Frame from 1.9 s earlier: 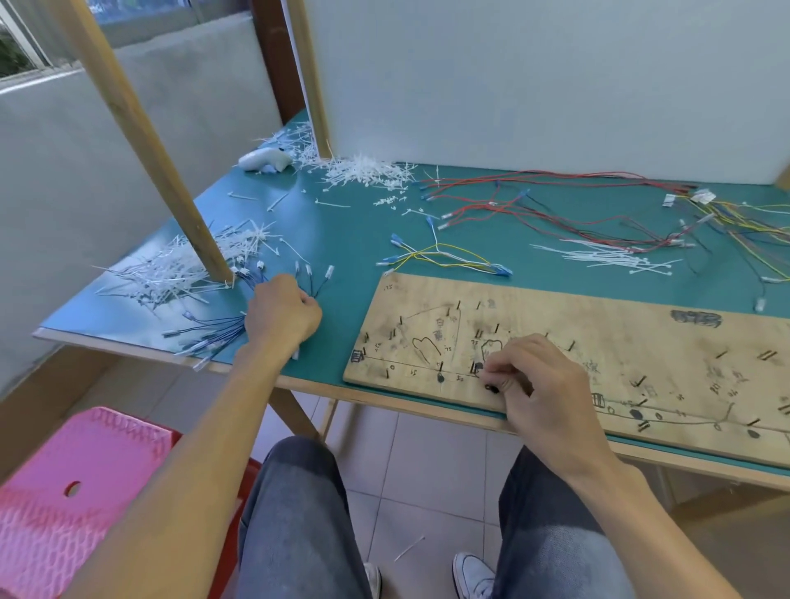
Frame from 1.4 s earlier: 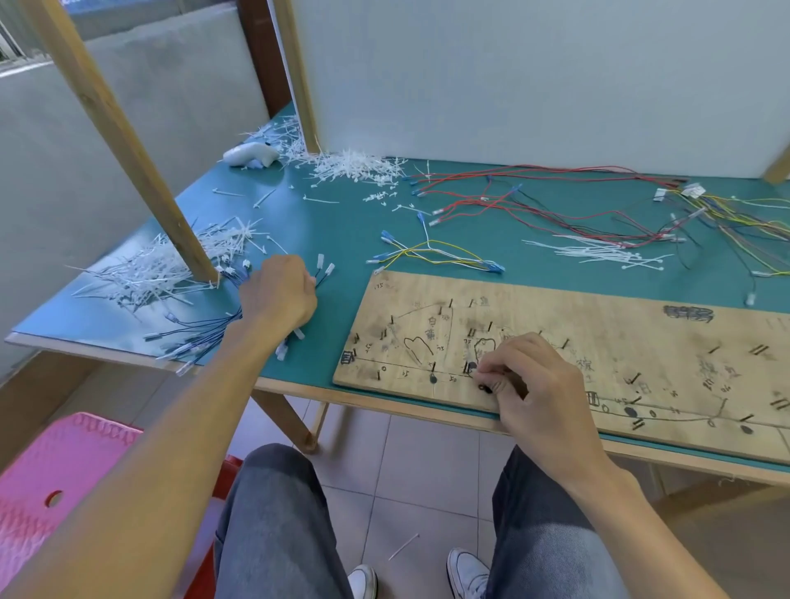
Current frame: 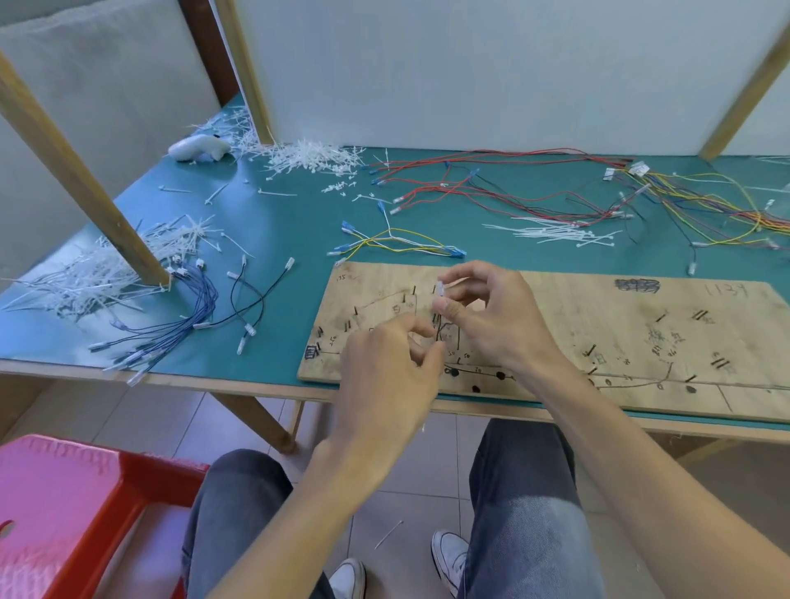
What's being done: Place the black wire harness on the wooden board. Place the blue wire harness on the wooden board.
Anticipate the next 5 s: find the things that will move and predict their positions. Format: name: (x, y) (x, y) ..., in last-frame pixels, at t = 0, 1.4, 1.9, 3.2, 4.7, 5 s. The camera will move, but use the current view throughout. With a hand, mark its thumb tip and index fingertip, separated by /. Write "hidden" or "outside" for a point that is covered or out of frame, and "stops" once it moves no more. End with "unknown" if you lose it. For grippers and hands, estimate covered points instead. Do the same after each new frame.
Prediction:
black wire harness: (437, 336) (425, 373) (424, 371) (395, 399) stops
blue wire harness: hidden hidden hidden (410, 280) (408, 344) (402, 335)
left hand: (444, 338)/(438, 333) (219, 267)/(219, 272) (199, 281)/(195, 290) (399, 295)/(403, 318) (400, 356)/(388, 389) (379, 362)/(368, 383)
right hand: (433, 301)/(441, 283) (429, 324)/(434, 305) (428, 324)/(432, 313) (421, 255)/(410, 259) (403, 283)/(404, 283) (382, 335)/(377, 334)

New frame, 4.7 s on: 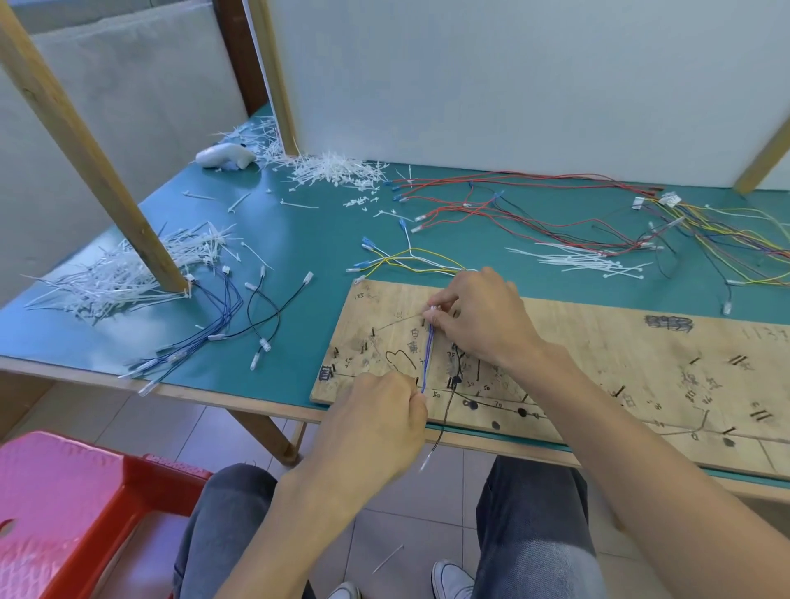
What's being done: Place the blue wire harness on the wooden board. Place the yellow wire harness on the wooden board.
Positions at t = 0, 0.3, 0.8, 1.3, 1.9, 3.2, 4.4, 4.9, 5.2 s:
blue wire harness: (426, 371) (419, 362) (392, 383) (389, 371) (399, 381) (425, 385) stops
yellow wire harness: (411, 257) (411, 257) (411, 257) (411, 257) (411, 257) (411, 257) (457, 222) (494, 189) (463, 264)
left hand: (418, 385)/(404, 418) (395, 389)/(384, 412) (354, 347)/(347, 360) (363, 331)/(364, 340) (359, 348)/(355, 349) (412, 370)/(413, 370) (451, 221)/(447, 227) (477, 184)/(467, 190) (454, 267)/(447, 275)
right hand: (423, 307)/(424, 306) (400, 361)/(395, 359) (408, 380)/(396, 382) (412, 382)/(400, 378) (410, 379)/(405, 356) (455, 360)/(457, 349) (491, 299)/(488, 313) (503, 271)/(500, 263) (476, 255)/(469, 266)

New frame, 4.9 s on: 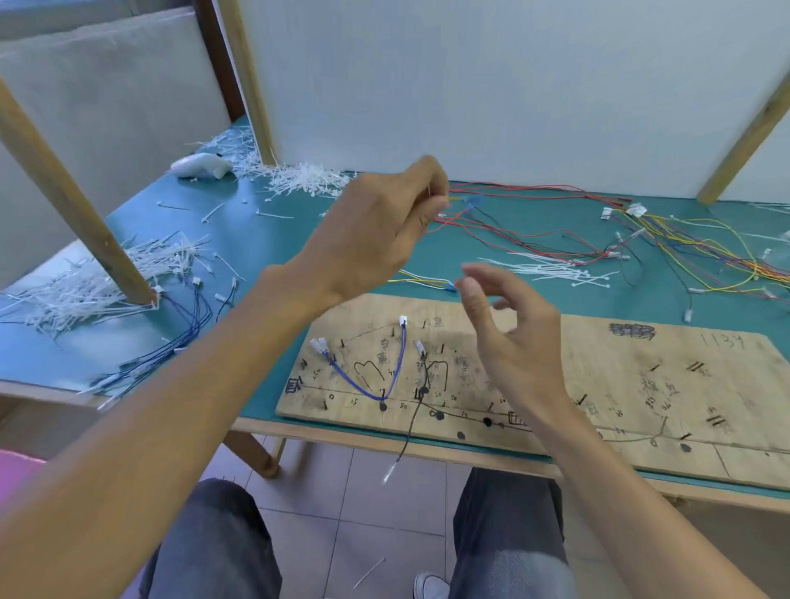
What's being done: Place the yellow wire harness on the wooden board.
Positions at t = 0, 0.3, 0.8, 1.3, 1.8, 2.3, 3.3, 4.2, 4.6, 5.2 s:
yellow wire harness: (449, 203) (419, 276) (359, 343) (377, 368) (378, 366) (377, 375) (382, 400) (385, 369) (419, 397) (417, 391)
left hand: (435, 198)/(426, 203) (414, 279)/(408, 287) (359, 332)/(346, 340) (376, 389)/(372, 396) (370, 388)/(366, 385) (373, 389)/(363, 402) (341, 407)/(325, 410) (385, 425)/(402, 403) (387, 438)/(412, 403) (397, 423)/(420, 410)
right hand: (465, 282)/(462, 274) (436, 267)/(429, 278) (395, 270)/(393, 280) (388, 319)/(393, 317) (385, 316)/(382, 309) (376, 333)/(377, 319) (373, 423)/(375, 419) (422, 405)/(424, 405) (433, 362)/(443, 350) (424, 358)/(421, 346)

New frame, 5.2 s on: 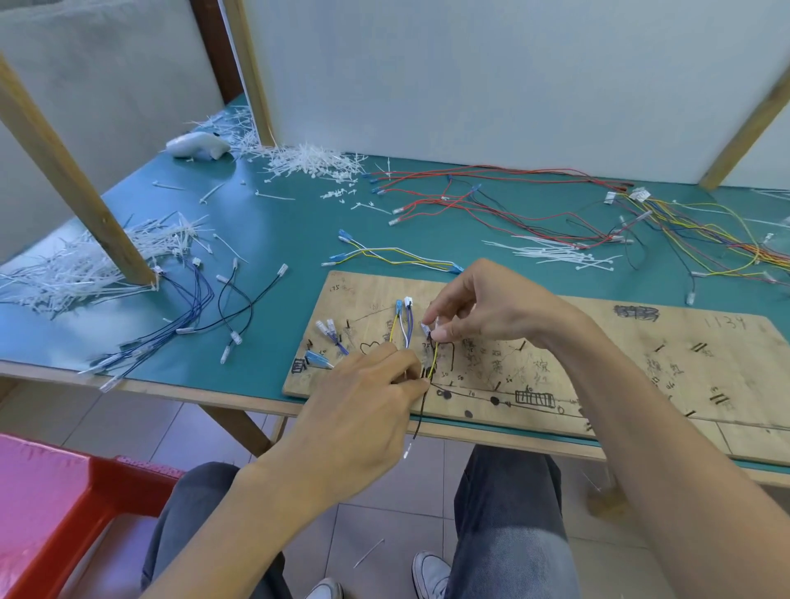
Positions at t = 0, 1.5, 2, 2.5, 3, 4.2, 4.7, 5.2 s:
yellow wire harness: (426, 371) (425, 366) (393, 379) (386, 364) (376, 366) (396, 376) (395, 365) (389, 363)
left hand: (405, 403)/(428, 390) (410, 396)/(435, 390) (351, 386)/(344, 388) (360, 364)/(352, 365) (331, 338)/(338, 338) (384, 370)/(391, 371) (370, 381)/(398, 377) (352, 363)/(374, 366)
right hand: (431, 339)/(428, 327) (420, 319)/(428, 311) (424, 380)/(422, 361) (381, 375)/(387, 374) (379, 373)/(384, 373) (438, 332)/(427, 337) (414, 361)/(406, 353) (406, 372)/(397, 356)

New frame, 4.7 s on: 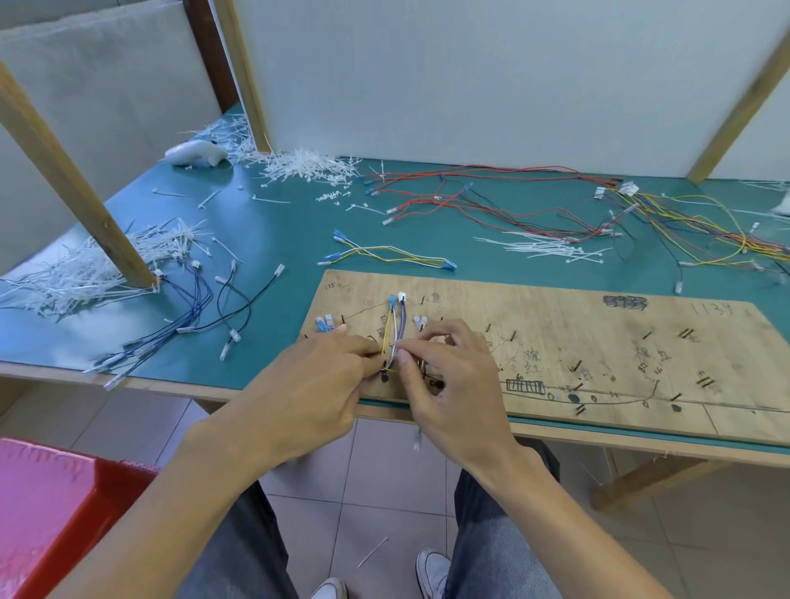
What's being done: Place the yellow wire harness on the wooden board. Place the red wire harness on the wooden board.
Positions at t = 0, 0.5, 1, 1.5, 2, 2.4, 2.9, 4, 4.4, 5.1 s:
red wire harness: (494, 169) (494, 169) (494, 169) (494, 169) (513, 162) (512, 164) (535, 111) (551, 239) (516, 418) (494, 401)
left hand: (364, 372)/(391, 368) (347, 354)/(368, 358) (351, 338)/(364, 343) (358, 300)/(362, 309) (394, 177)/(397, 182) (394, 180)/(386, 177) (437, 121)/(452, 123) (350, 241)/(359, 250) (341, 271)/(350, 284) (291, 315)/(301, 318)
right hand: (406, 352)/(398, 344) (398, 362)/(390, 347) (495, 258)/(488, 261) (477, 245)/(480, 265) (481, 248)/(486, 267) (482, 249)/(488, 266) (486, 228)/(484, 261) (629, 199)/(575, 226) (602, 401)/(590, 508) (416, 365)/(410, 379)

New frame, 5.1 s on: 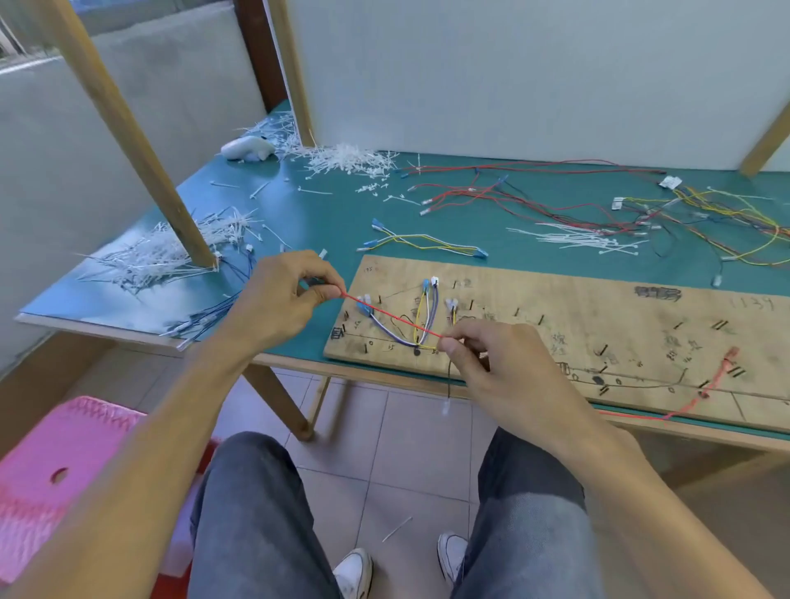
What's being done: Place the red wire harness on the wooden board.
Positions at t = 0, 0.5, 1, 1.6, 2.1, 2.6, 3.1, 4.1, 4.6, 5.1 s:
red wire harness: (518, 374) (501, 383) (509, 392) (526, 361) (551, 360) (557, 363) (567, 363) (573, 363) (565, 353) (568, 365)
left hand: (335, 292)/(344, 295) (337, 314)/(350, 307) (339, 315)/(352, 310) (383, 380)/(426, 344) (377, 385)/(427, 353) (383, 378)/(431, 346) (378, 390)/(424, 348) (385, 394)/(425, 349) stops
right hand: (447, 339)/(441, 351) (457, 359)/(452, 359) (460, 371)/(450, 364) (526, 365)/(529, 362) (586, 361)/(590, 361) (611, 364)/(604, 365) (644, 432)/(644, 446) (641, 386)/(633, 386) (661, 369)/(657, 366) (638, 381)/(616, 375)

